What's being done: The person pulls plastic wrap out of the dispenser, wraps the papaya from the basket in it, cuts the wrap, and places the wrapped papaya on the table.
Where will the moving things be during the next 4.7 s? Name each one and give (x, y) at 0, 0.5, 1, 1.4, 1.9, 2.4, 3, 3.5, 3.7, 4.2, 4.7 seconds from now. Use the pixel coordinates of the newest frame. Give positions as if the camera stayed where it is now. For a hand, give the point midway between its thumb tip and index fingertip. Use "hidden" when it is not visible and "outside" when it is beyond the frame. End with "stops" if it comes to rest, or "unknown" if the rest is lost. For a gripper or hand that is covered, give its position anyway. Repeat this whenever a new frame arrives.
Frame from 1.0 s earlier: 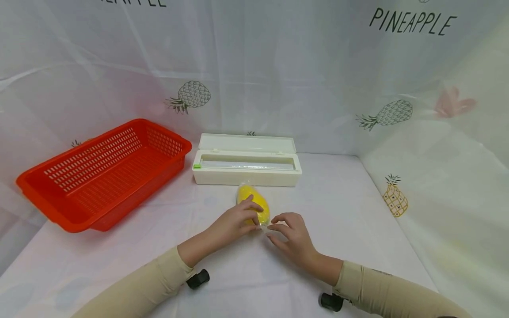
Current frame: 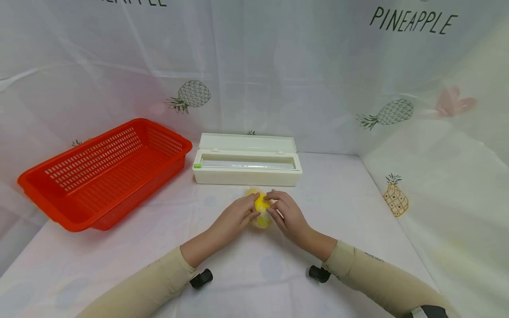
left hand: (259, 217) (256, 205) (252, 208) (252, 214) (251, 216) (253, 216) (254, 215) (250, 211) (247, 206) (238, 197) (251, 201)
right hand: (270, 213) (267, 205) (265, 205) (265, 206) (254, 206) (254, 207) (257, 207) (258, 209) (261, 205) stops

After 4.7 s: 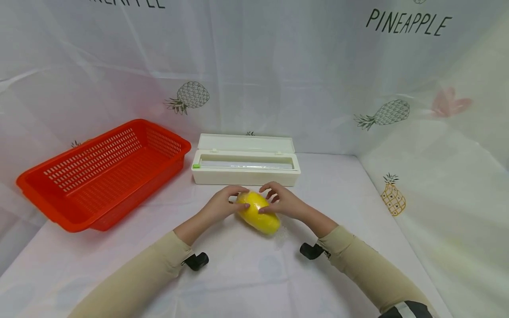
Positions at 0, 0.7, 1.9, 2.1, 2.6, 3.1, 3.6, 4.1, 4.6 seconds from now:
yellow papaya in plastic wrap: (258, 213) (262, 215) (255, 211) (246, 207) (244, 206) (246, 207) stops
left hand: (250, 200) (256, 200) (252, 197) (243, 193) (242, 193) (246, 198) (248, 194) (250, 190) unknown
right hand: (259, 203) (257, 199) (259, 197) (249, 194) (247, 195) (253, 198) (257, 213) (246, 234) (252, 248)

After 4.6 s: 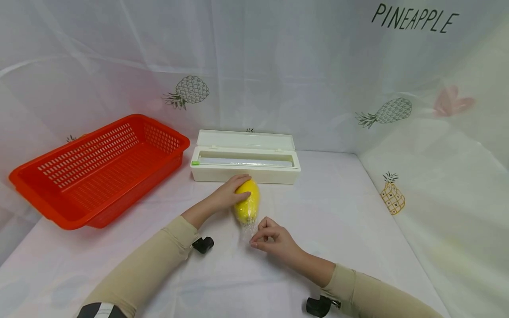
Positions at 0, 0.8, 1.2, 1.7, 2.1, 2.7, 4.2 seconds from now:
right hand: (252, 247) (247, 255) (253, 237) (249, 231) (244, 242) (248, 245) (249, 232)

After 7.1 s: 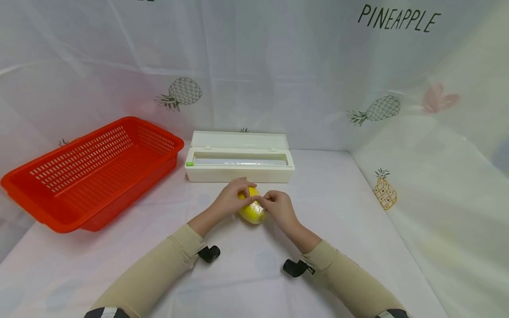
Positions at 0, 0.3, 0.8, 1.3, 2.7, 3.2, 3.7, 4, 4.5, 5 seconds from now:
yellow papaya in plastic wrap: (251, 205) (249, 204) (248, 206) (247, 209) (236, 211) (235, 213) (237, 198) (238, 195) stops
left hand: (253, 202) (252, 200) (250, 202) (251, 211) (221, 196) (220, 210) (220, 199) (221, 197) (224, 191) (226, 189)
right hand: (260, 204) (259, 203) (258, 201) (252, 203) (243, 213) (242, 217) (246, 197) (251, 188) (253, 191) (250, 193)

